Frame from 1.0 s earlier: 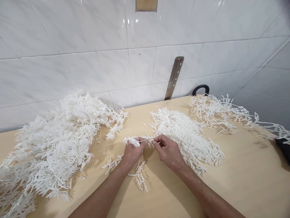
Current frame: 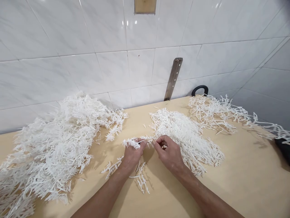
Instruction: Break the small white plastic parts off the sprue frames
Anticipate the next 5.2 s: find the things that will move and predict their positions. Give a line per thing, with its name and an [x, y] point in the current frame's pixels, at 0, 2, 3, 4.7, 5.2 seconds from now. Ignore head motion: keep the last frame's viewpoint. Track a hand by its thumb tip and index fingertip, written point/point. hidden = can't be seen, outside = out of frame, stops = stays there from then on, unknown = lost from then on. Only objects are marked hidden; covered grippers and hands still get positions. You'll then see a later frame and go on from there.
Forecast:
right hand: [154, 142]/[156, 145] [155, 144]/[155, 146] [166, 136]/[164, 137] [154, 144]/[154, 147] [153, 143]/[153, 146]

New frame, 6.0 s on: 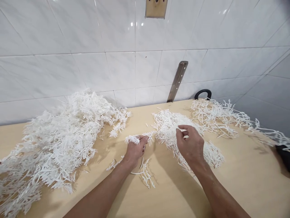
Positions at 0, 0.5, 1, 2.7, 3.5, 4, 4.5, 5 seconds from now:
white plastic branched sprue: [135, 140] [137, 142] [139, 142] [141, 143] [134, 136] [138, 140] stops
left hand: [150, 137]/[146, 143] [153, 139]/[150, 144] [154, 141]/[151, 148] unknown
right hand: [177, 130]/[177, 128] [157, 141]/[155, 144] [157, 143]/[156, 145] [156, 146]/[154, 149] [173, 133]/[174, 133] [150, 143]/[149, 145] [151, 143]/[149, 146] [153, 144]/[151, 147]

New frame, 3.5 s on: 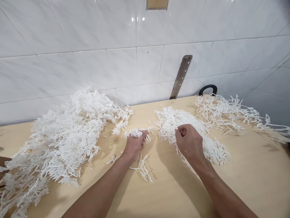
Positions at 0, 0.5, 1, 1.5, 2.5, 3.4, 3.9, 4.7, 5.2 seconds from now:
white plastic branched sprue: [136, 133] [140, 138] [141, 138] [141, 138] [142, 137] [142, 137] [143, 137] [146, 141] [144, 138]
left hand: [150, 131]/[145, 136] [154, 136]/[149, 141] unknown
right hand: [176, 131]/[177, 130] [153, 141]/[151, 142] [153, 141]/[152, 144] [155, 142]/[154, 144] [157, 142]/[159, 144] [154, 141]/[152, 141] [154, 143]/[152, 145] [183, 126]/[185, 124] [160, 140]/[161, 143]

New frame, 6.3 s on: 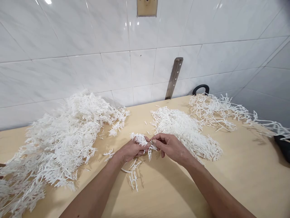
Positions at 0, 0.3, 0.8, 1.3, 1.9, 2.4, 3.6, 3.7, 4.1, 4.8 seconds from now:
right hand: [153, 141]/[152, 145] [152, 143]/[152, 147] [154, 143]/[155, 147] [154, 142]/[154, 147] [155, 142]/[153, 145] [155, 141]/[153, 144] [168, 129]/[169, 130] [175, 126]/[176, 125] [157, 138]/[155, 138] [155, 141]/[152, 143]

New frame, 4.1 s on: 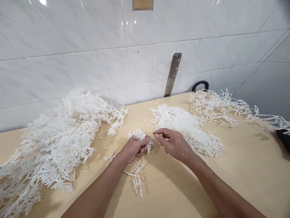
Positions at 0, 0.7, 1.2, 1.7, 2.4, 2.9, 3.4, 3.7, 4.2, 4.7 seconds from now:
white plastic branched sprue: [139, 135] [141, 136] [144, 139] [138, 135] [144, 139] [139, 135] [139, 135] [139, 135] [140, 135] [142, 138]
right hand: [157, 135]/[155, 136] [155, 139]/[152, 141] [163, 133]/[162, 136] [159, 134]/[157, 134] [156, 142]/[154, 144] [171, 127]/[169, 126] [152, 140]/[152, 143] [153, 140]/[152, 142] [154, 142]/[153, 144] [155, 145]/[156, 148]

